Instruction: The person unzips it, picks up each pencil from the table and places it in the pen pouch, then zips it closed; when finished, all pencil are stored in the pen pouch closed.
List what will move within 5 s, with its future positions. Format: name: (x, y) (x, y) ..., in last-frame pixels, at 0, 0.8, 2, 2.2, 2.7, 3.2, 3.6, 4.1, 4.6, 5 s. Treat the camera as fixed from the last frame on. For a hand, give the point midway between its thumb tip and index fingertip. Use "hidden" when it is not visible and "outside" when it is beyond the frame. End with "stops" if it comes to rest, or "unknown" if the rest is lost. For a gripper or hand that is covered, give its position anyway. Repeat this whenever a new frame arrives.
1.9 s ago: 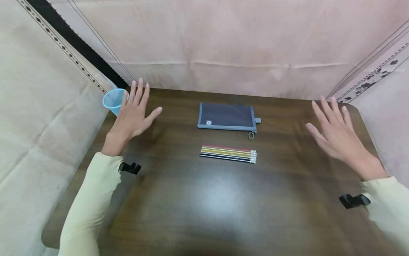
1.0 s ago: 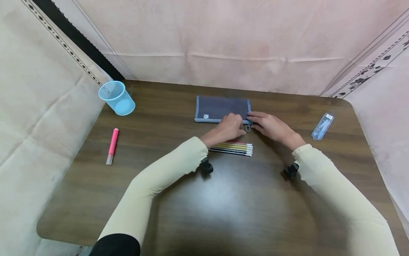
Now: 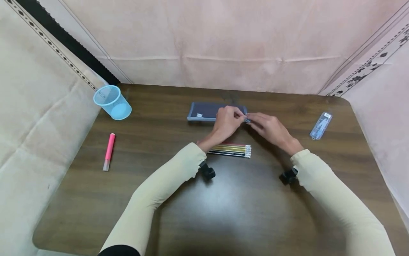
blue mesh zipper pen pouch: (218, 112) (223, 113) (228, 111) (228, 112) (228, 114) (228, 115) (221, 110) stops
left hand: (243, 118) (230, 119) (192, 112) (199, 111) (219, 123) (217, 110) (211, 111) stops
right hand: (246, 122) (253, 121) (261, 119) (260, 119) (257, 121) (253, 115) (233, 129) (221, 144) (219, 142) (222, 139)

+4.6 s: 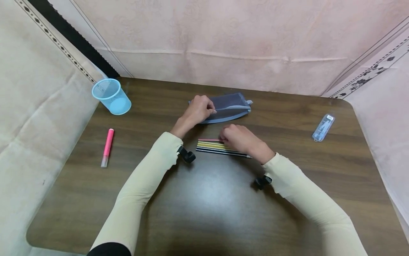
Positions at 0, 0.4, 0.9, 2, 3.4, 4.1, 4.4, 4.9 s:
pink striped pencil: (222, 141) (224, 137) (233, 133) (222, 135) (222, 111) hidden hidden hidden
right hand: (221, 142) (225, 138) (233, 137) (221, 130) (221, 110) (228, 102) (222, 106) (222, 135)

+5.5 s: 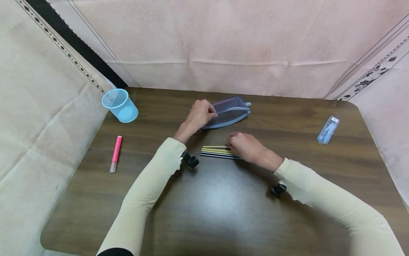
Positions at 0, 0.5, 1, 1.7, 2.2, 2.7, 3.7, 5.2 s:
yellow striped pencil: (228, 147) (231, 146) (233, 136) (229, 137) (230, 147) (227, 145) (220, 124) hidden
right hand: (227, 147) (232, 146) (231, 139) (228, 140) (226, 144) (224, 141) (221, 118) (219, 122)

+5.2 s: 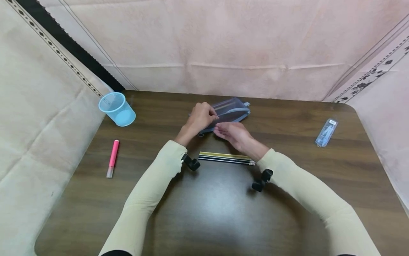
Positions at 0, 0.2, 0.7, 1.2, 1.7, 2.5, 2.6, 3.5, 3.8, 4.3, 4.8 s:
yellow striped pencil: (228, 155) (228, 155) (227, 155) (229, 151) (234, 144) (222, 126) (221, 124) hidden hidden hidden hidden
right hand: (217, 125) (215, 138) (228, 155) (229, 153) (231, 146) (223, 121) (222, 120) (219, 114) (219, 113) (219, 123) (221, 154)

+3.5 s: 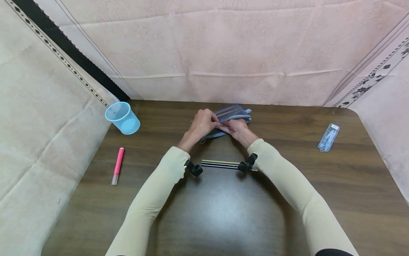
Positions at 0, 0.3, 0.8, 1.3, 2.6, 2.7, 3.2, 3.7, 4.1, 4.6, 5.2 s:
yellow striped pencil: (229, 162) (229, 162) (229, 162) (229, 162) (228, 156) (227, 156) (226, 153) (225, 144) (224, 140) (220, 128) hidden
right hand: (221, 120) (221, 119) (221, 128) (223, 159) (225, 157) (223, 158) (223, 154) (223, 140) (224, 136) (224, 122) (221, 119)

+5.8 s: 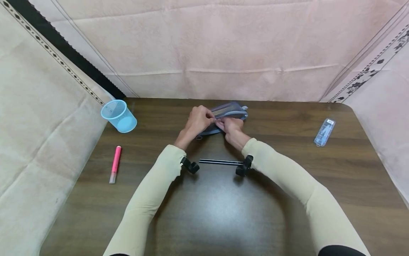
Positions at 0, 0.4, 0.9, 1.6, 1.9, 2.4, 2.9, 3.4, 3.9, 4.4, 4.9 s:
black striped pencil: (227, 161) (227, 161) (227, 160) (228, 157) (227, 156) (226, 151) (229, 157) (227, 136) (218, 128) hidden hidden
right hand: (219, 117) (212, 135) (226, 159) (227, 157) (226, 157) (224, 152) (225, 155) (225, 132) (221, 121) (220, 117) (218, 117)

